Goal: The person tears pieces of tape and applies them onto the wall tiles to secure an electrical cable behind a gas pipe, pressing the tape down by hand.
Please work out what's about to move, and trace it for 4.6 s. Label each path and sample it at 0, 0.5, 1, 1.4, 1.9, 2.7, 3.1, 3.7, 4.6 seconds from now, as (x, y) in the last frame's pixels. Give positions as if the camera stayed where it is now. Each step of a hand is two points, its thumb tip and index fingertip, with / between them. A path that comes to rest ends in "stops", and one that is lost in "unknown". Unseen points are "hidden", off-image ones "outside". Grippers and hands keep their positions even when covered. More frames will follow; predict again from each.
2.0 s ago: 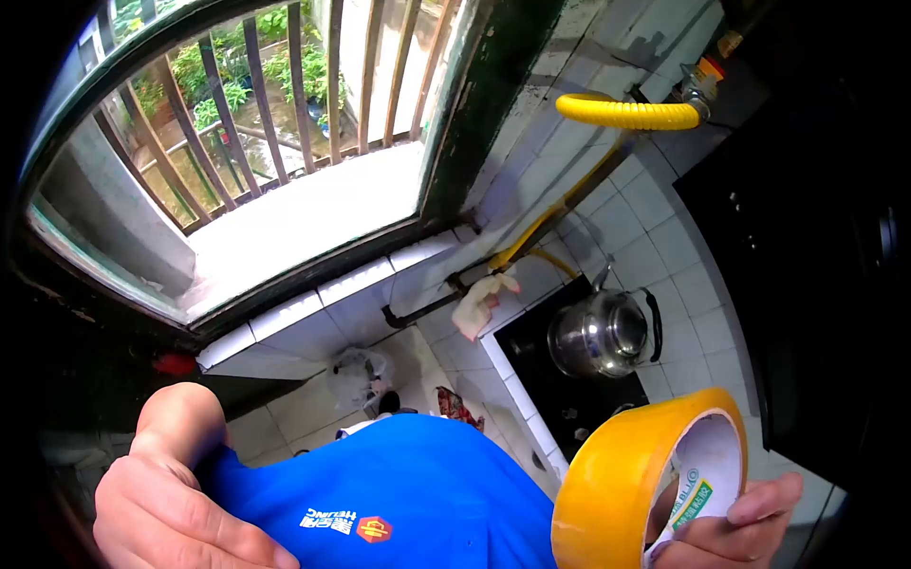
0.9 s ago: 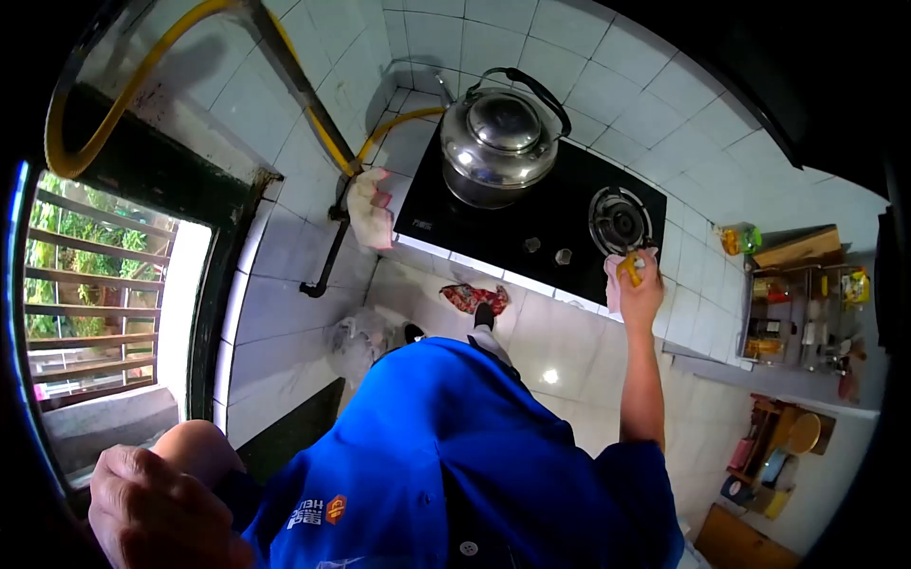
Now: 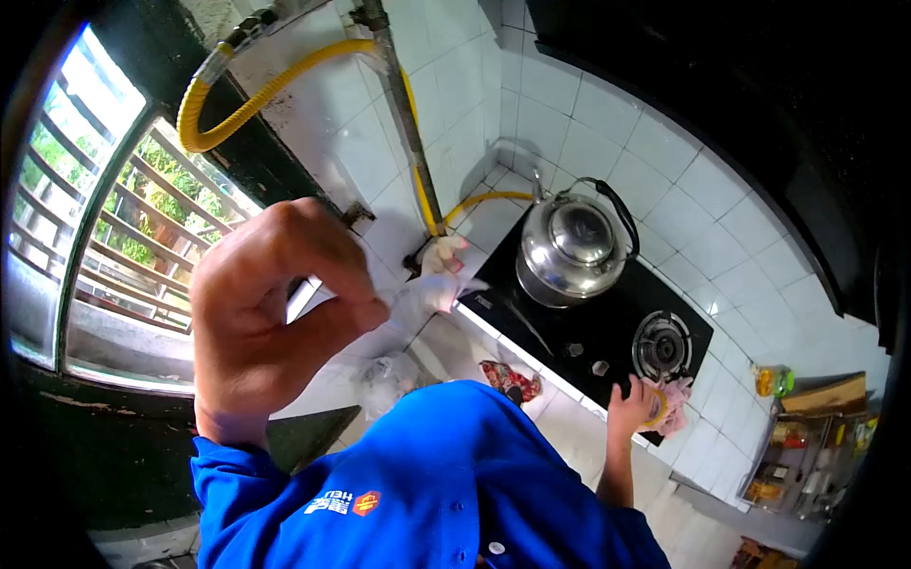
strip of clear tape: (424, 296) (337, 251) (338, 67) outside outside outside stops
left hand: (387, 310)/(359, 300) (315, 270)/(294, 257) (312, 147)/(308, 84) (379, 89)/outside (406, 135)/(406, 88) (394, 131)/(391, 99) (394, 135)/(391, 104) (396, 141)/(393, 111) (378, 149)/(388, 120)
right hand: (615, 390)/(629, 375) (376, 284)/(401, 234) (406, 58)/(405, 54) outside outside outside outside outside outside

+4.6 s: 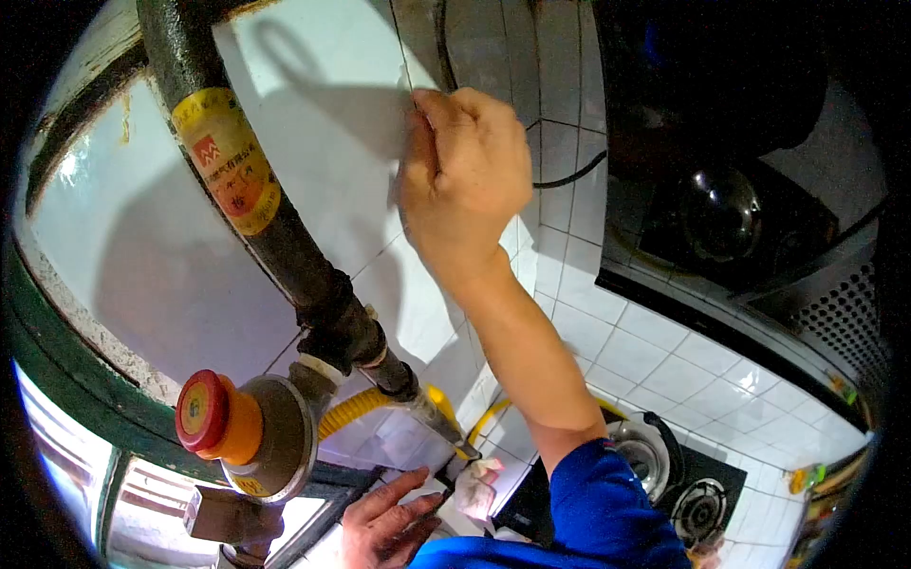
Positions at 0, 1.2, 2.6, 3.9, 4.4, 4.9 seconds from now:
left hand: (427, 522)/(435, 499) (450, 522)/(459, 503) (449, 517)/(455, 497) (428, 541)/(435, 522) (430, 540)/(436, 528) (438, 545)/(440, 528)
right hand: (399, 133)/(429, 103) (396, 135)/(425, 86) (436, 70)/(422, 100) (374, 67)/(460, 36) (402, 57)/(429, 87) (385, 111)/(420, 57)

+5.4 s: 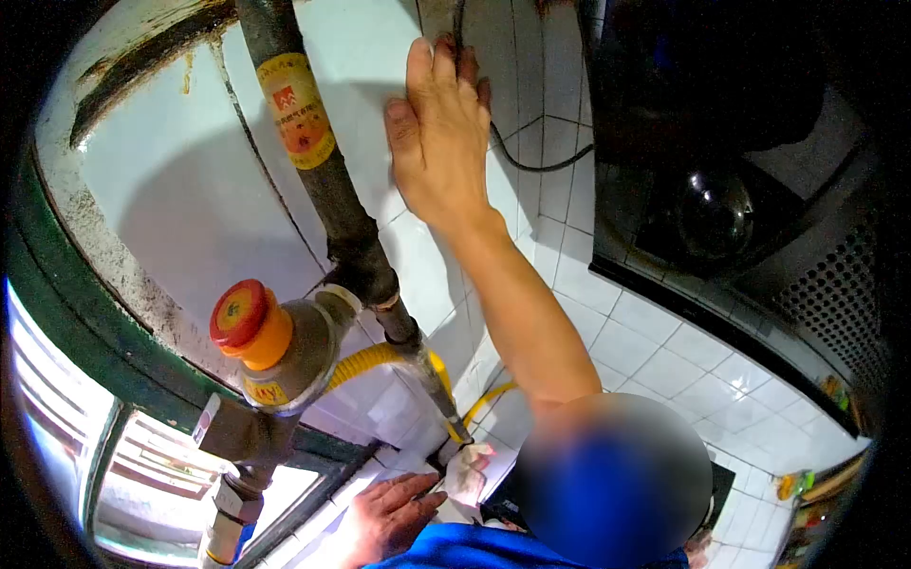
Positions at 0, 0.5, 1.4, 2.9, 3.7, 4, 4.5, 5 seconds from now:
black electrical cable: (517, 165) (517, 165) (517, 165) (465, 57) (469, 67) (473, 82) (475, 76) (473, 29)
left hand: (437, 516)/(446, 501) (433, 523)/(444, 505) (405, 526)/(412, 512) (405, 540)/(408, 520) (388, 527)/(392, 511) (389, 528)/(395, 513) (388, 524)/(393, 510) (380, 528)/(383, 515)
right hand: (399, 103)/(428, 49) (435, 64)/(442, 63) outside outside outside outside outside (483, 3)/(490, 3)

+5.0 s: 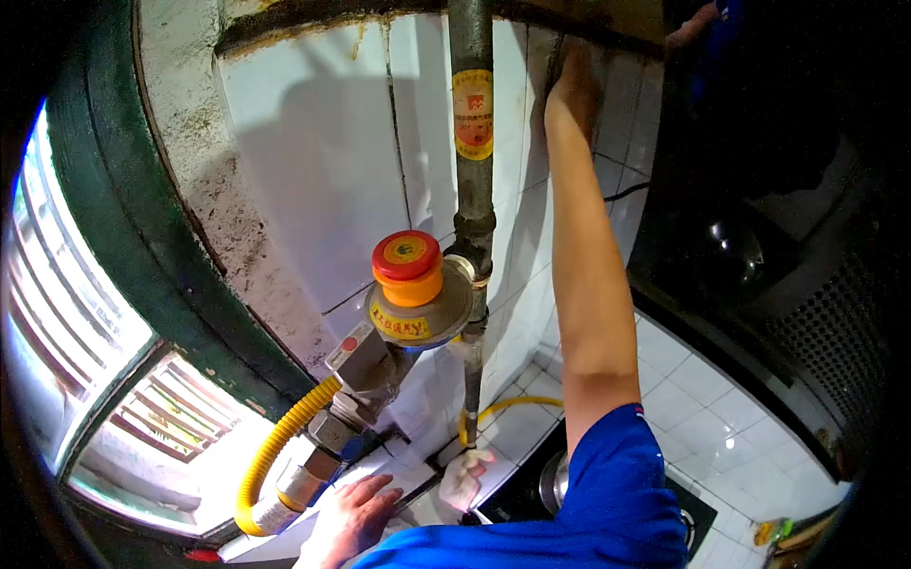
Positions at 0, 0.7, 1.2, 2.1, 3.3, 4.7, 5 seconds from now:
black electrical cable: (552, 68) (557, 91) (548, 87) (566, 184) (548, 126) (546, 117) (542, 116)
left hand: (392, 508)/(399, 495) (384, 520)/(392, 505) (391, 518)/(402, 504) (401, 524)/(411, 509) (394, 530)/(399, 517) (397, 532)/(404, 519) (405, 532)/(414, 515)
right hand: (567, 49)/(568, 47) (538, 85)/(552, 80) (532, 87)/(554, 77) (482, 133)/(520, 86) (585, 66)/(577, 26) (566, 51)/(569, 40) (564, 52)/(567, 43)

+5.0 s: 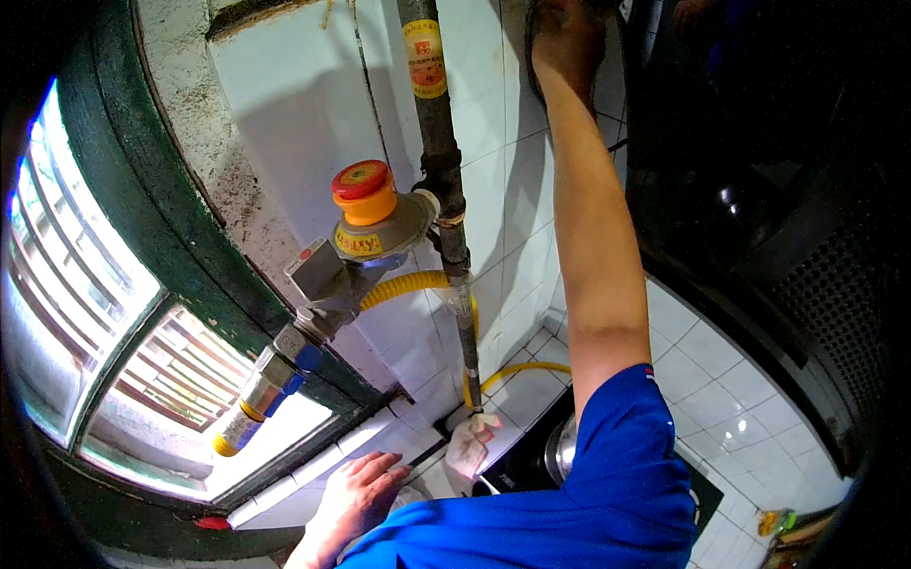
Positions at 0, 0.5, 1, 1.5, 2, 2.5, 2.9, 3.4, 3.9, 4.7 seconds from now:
black electrical cable: (531, 71) (526, 62) (531, 62) (533, 71) (535, 85) (528, 45) (529, 32) (529, 29) (533, 28) (539, 23)
left hand: (398, 489)/(407, 471) (422, 487)/(440, 467) (413, 488)/(428, 470) (416, 485)/(429, 468) (528, 349)/(540, 293) (549, 116)/(547, 92) (535, 105)/(528, 96) (519, 105)/(514, 98) (535, 108)/(529, 100) (533, 106)/(527, 98)
right hand: (548, 8)/outside (550, 10)/outside (548, 3)/outside (556, 9)/(558, 7) (557, 8)/(558, 11) (562, 7)/(557, 8) outside/(555, 1) (564, 4)/(558, 3) (566, 3)/(560, 1) outside

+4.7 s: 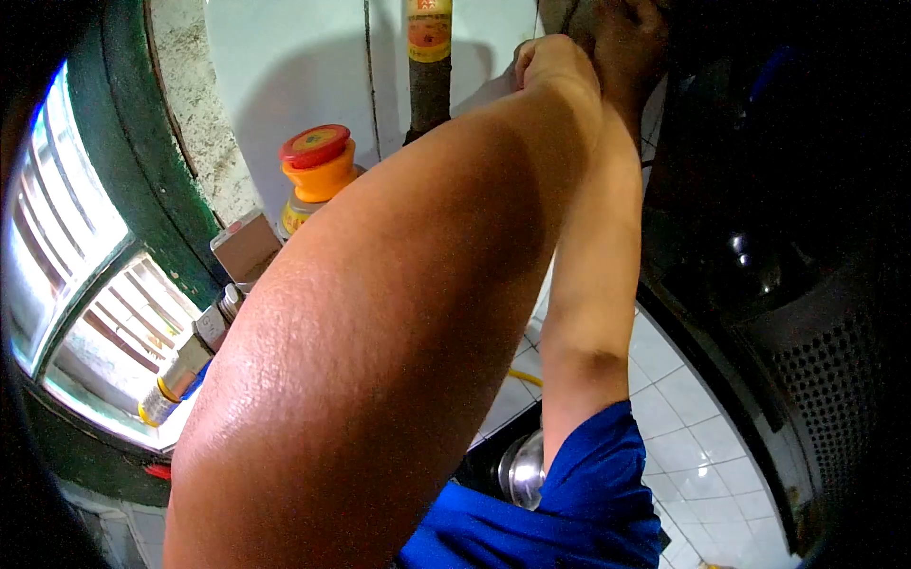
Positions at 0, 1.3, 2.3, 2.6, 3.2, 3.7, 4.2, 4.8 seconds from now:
black electrical cable: (569, 20) (559, 28) (551, 58) (544, 43) (542, 42) (546, 33) (544, 31) (549, 22)
left hand: (547, 105)/(543, 95) (528, 109)/(528, 102) (531, 6)/outside outside outside outside outside outside
right hand: outside outside (560, 13)/(559, 4) (555, 19)/(555, 10) (546, 30)/(555, 29) stops

